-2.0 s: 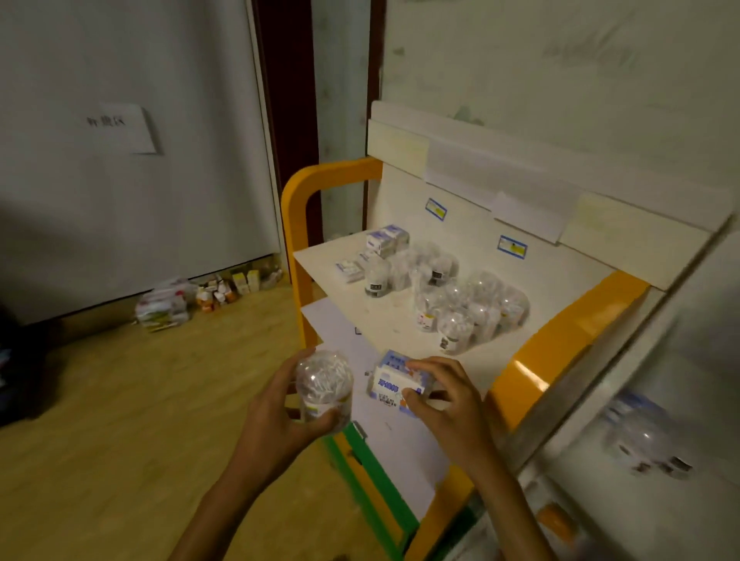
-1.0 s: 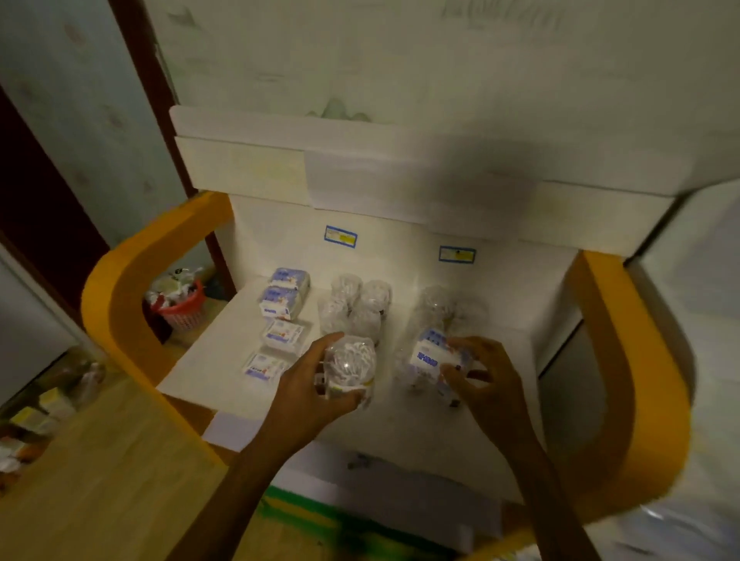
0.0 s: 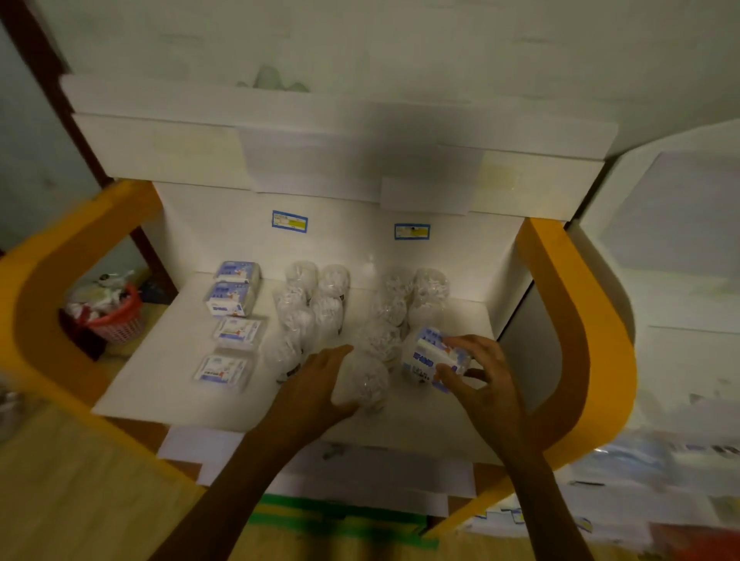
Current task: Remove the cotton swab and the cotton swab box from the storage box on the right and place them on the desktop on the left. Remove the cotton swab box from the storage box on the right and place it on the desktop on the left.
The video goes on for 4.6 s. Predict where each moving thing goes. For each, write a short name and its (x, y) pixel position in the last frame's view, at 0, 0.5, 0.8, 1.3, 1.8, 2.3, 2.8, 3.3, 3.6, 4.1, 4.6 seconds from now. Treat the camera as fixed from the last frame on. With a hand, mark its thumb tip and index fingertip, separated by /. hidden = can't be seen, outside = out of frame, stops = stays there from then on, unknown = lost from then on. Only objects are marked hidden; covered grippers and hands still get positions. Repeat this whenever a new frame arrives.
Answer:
blue and white cotton swab box: (436, 359) (296, 313) (212, 299) (183, 314) (192, 313) stops
left hand: (367, 400)/(352, 344) (222, 353)/(212, 307) (160, 323)/(152, 279) (151, 320)/(156, 287) (163, 320)/(163, 278) (215, 329)/(224, 291) (402, 433)/(415, 374) outside outside outside outside
right hand: (438, 369)/(447, 342) (302, 321)/(304, 293) (214, 305)/(217, 283) (180, 325)/(189, 305) (206, 317)/(216, 288) (273, 331)/(292, 303) (482, 470)/(508, 434) outside outside outside outside

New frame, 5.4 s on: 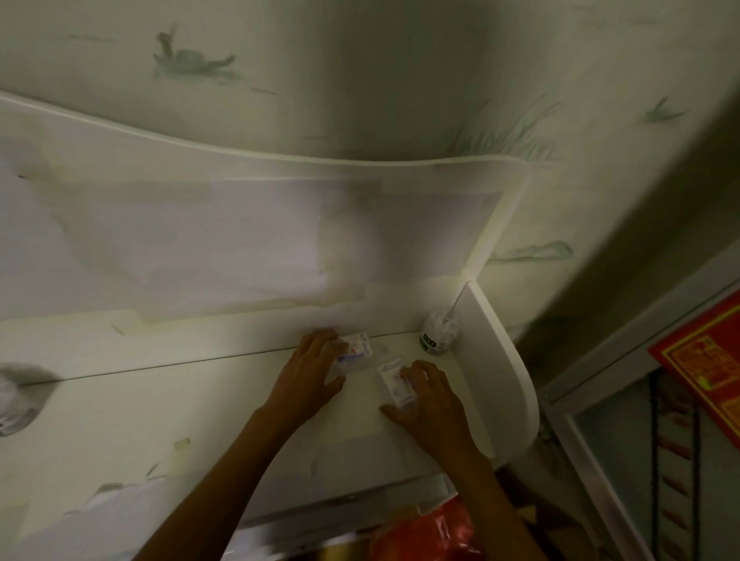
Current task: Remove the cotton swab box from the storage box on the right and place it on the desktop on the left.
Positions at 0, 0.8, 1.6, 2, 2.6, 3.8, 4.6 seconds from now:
flat clear cotton swab box: (350, 352) (331, 370) outside hidden hidden outside outside
flat clear cotton swab box: (397, 383) (389, 395) (129, 478) outside hidden hidden outside
left hand: (343, 381)/(343, 345) (332, 393)/(328, 359) outside unknown
right hand: (381, 405)/(401, 369) (382, 423)/(388, 364) (102, 544)/(127, 448) unknown

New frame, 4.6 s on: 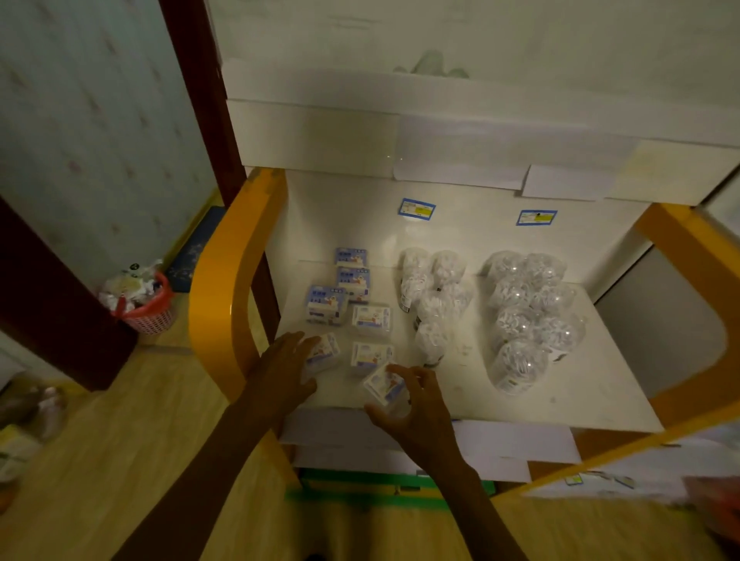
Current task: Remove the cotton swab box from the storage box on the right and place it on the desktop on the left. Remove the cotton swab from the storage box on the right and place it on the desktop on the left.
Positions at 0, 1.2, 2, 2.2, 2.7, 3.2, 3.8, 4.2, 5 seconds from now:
clear round cotton swab jar: (688, 317) (688, 317) (688, 317) (688, 317) (688, 317) (689, 316) (690, 314) (674, 318) outside
small cotton swab jar with dark label: (696, 301) (696, 301) (696, 301) (696, 301) (696, 301) (700, 300) (706, 299) (705, 305) outside
left hand: (314, 382)/(315, 340) (342, 387)/(342, 347) outside outside outside outside (739, 328)/(718, 289) (721, 329)/(702, 296) outside
right hand: (366, 405)/(388, 367) (375, 410)/(402, 372) outside outside outside outside (734, 312)/(723, 281) (719, 318)/(707, 293) outside

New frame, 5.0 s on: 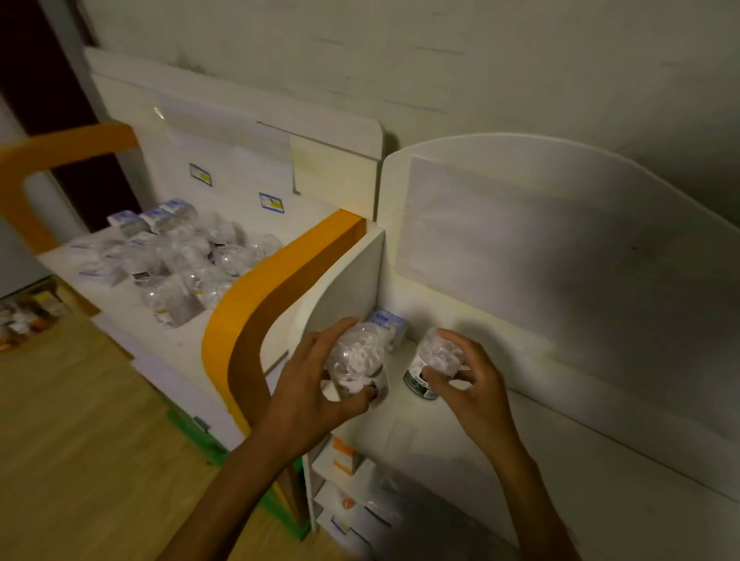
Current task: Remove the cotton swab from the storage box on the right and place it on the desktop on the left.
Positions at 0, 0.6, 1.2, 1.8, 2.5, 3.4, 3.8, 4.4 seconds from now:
clear round cotton swab jar: (358, 361) (54, 436) outside (45, 234) (84, 213) (81, 230) (100, 255) (167, 297)
small cotton swab jar with dark label: (434, 363) (161, 421) (72, 313) (113, 238) (148, 261) (164, 276) stops
left hand: (376, 393)/(351, 318) (36, 482)/outside outside (24, 242)/(32, 200) (71, 224)/(80, 185) (66, 247)/(75, 199) (83, 270)/(96, 222) (143, 314)/(174, 275)
right hand: (425, 373)/(439, 335) (142, 437)/(159, 374) (58, 319)/(64, 279) (106, 241)/(114, 214) (131, 264)/(155, 240) (113, 264)/(143, 252) (130, 290)/(159, 280) (156, 316)/(187, 305)

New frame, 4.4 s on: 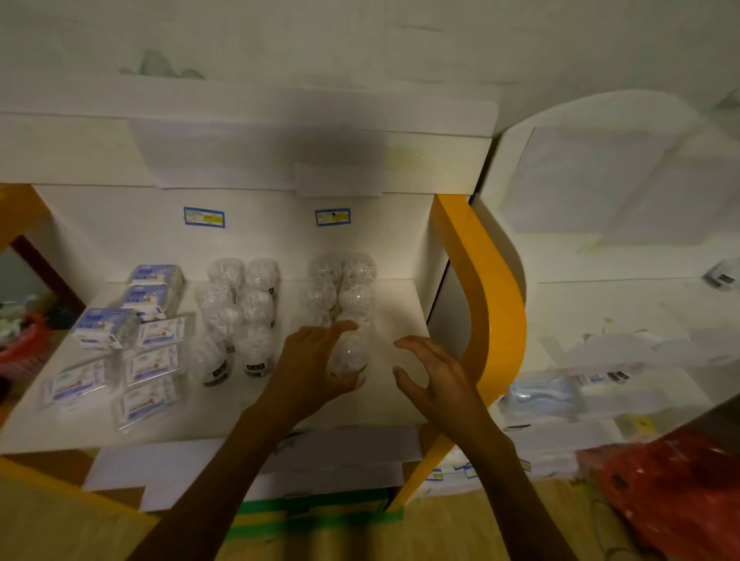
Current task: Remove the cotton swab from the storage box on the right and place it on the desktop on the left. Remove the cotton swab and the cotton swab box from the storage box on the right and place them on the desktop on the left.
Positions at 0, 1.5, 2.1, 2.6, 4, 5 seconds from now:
blue and white cotton swab box: (478, 284) (478, 284) (478, 284) (478, 284) (582, 267) (705, 262)
left hand: (367, 378)/(357, 325) (617, 460)/(608, 406) (662, 376)/(644, 332) (561, 300)/(541, 271) (605, 275)/(580, 253) (734, 269)/(703, 248)
right hand: (394, 367)/(394, 344) (654, 456)/(658, 423) (712, 392)/(701, 368) (596, 301)/(588, 282) (637, 279)/(631, 265) (723, 287)/(736, 266)

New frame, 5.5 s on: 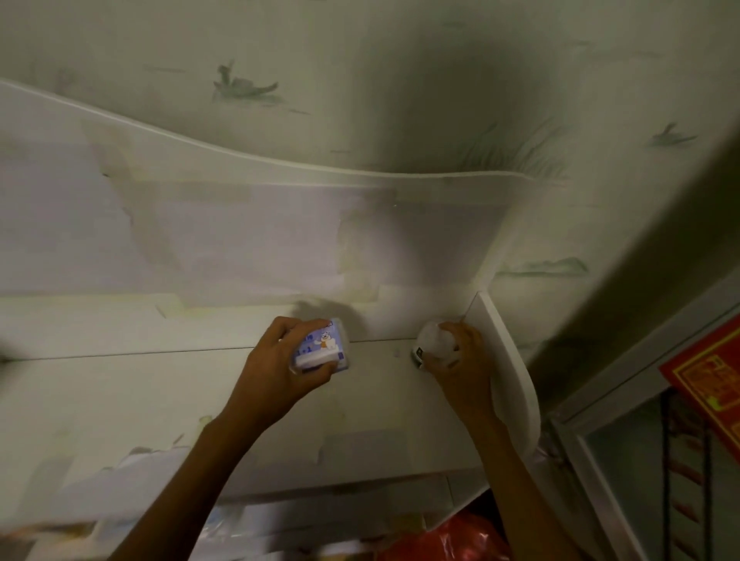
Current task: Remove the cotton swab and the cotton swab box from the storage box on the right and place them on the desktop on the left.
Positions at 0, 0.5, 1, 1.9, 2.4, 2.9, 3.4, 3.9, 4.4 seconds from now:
blue and white cotton swab box: (320, 347) (150, 406) outside hidden outside outside outside outside outside
small cotton swab jar with dark label: (434, 346) (288, 367) outside outside outside outside outside outside outside
left hand: (337, 364)/(323, 319) (164, 428)/(150, 369) outside unknown
right hand: (423, 354)/(440, 329) (285, 381)/(286, 341) outside outside outside outside outside outside outside

